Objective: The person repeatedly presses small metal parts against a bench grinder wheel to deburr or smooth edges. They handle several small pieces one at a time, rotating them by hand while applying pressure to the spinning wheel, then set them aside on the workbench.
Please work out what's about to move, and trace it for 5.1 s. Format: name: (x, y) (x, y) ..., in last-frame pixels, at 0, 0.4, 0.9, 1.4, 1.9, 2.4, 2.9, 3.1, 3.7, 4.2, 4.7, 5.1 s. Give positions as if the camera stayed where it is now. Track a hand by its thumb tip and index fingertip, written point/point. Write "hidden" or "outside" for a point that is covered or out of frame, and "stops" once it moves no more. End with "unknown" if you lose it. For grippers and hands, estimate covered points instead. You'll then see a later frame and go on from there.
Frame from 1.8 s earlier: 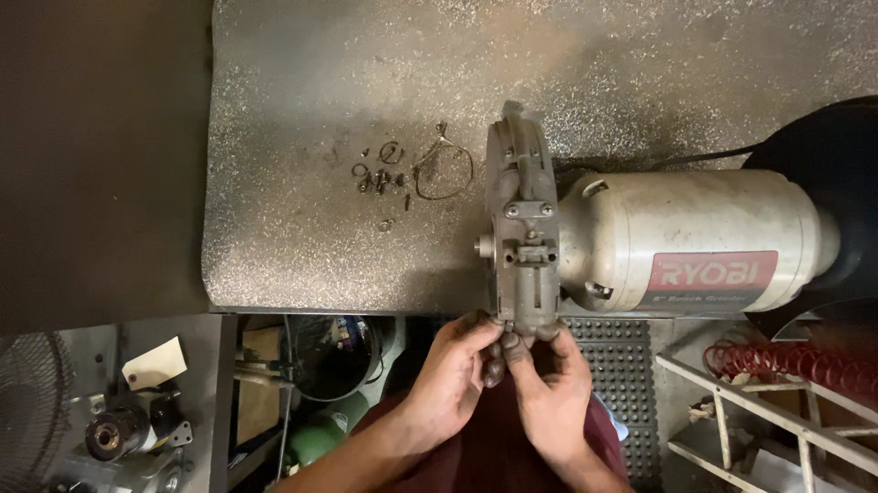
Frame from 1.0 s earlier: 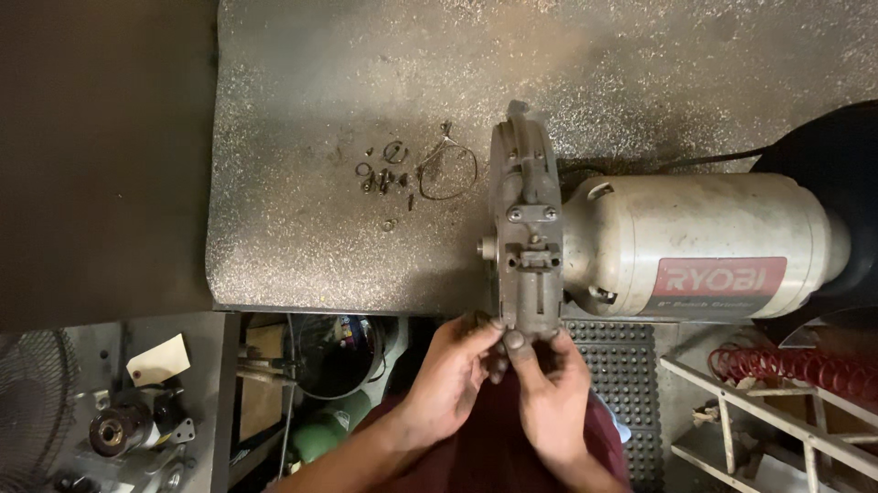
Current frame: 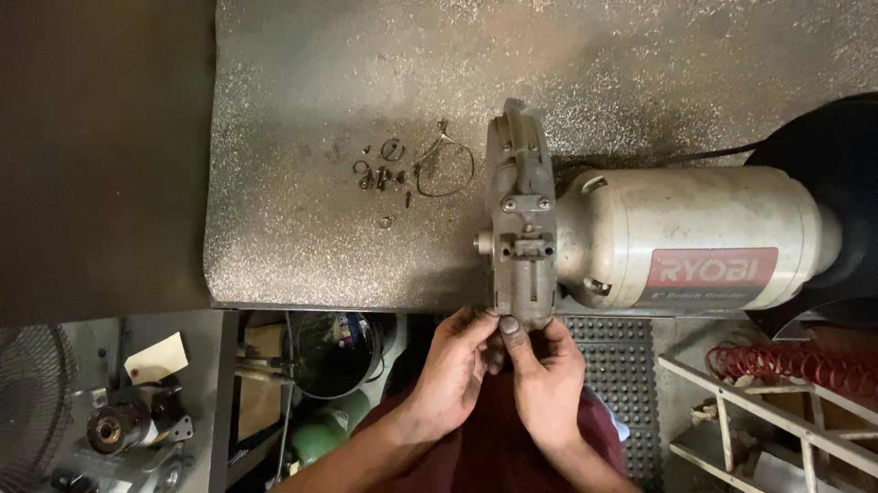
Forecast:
small steel hex nut: (503, 316) (506, 315) (502, 315) (474, 351) (349, 394) (175, 450) (78, 489) outside outside outside outside outside
left hand: (497, 312)/(490, 324) (497, 310)/(501, 322) (496, 314)/(501, 316) (462, 361)/(453, 354) (318, 418)/(313, 387) (112, 482)/(137, 450) outside outside outside outside outside outside
right hand: (511, 323)/(512, 322) (509, 326)/(515, 335) (506, 327)/(510, 331) (489, 362)/(482, 344) (370, 393)/(368, 369) (216, 452)/(219, 412) (145, 479)/(150, 451) (120, 482)/(140, 454) outside outside outside outside

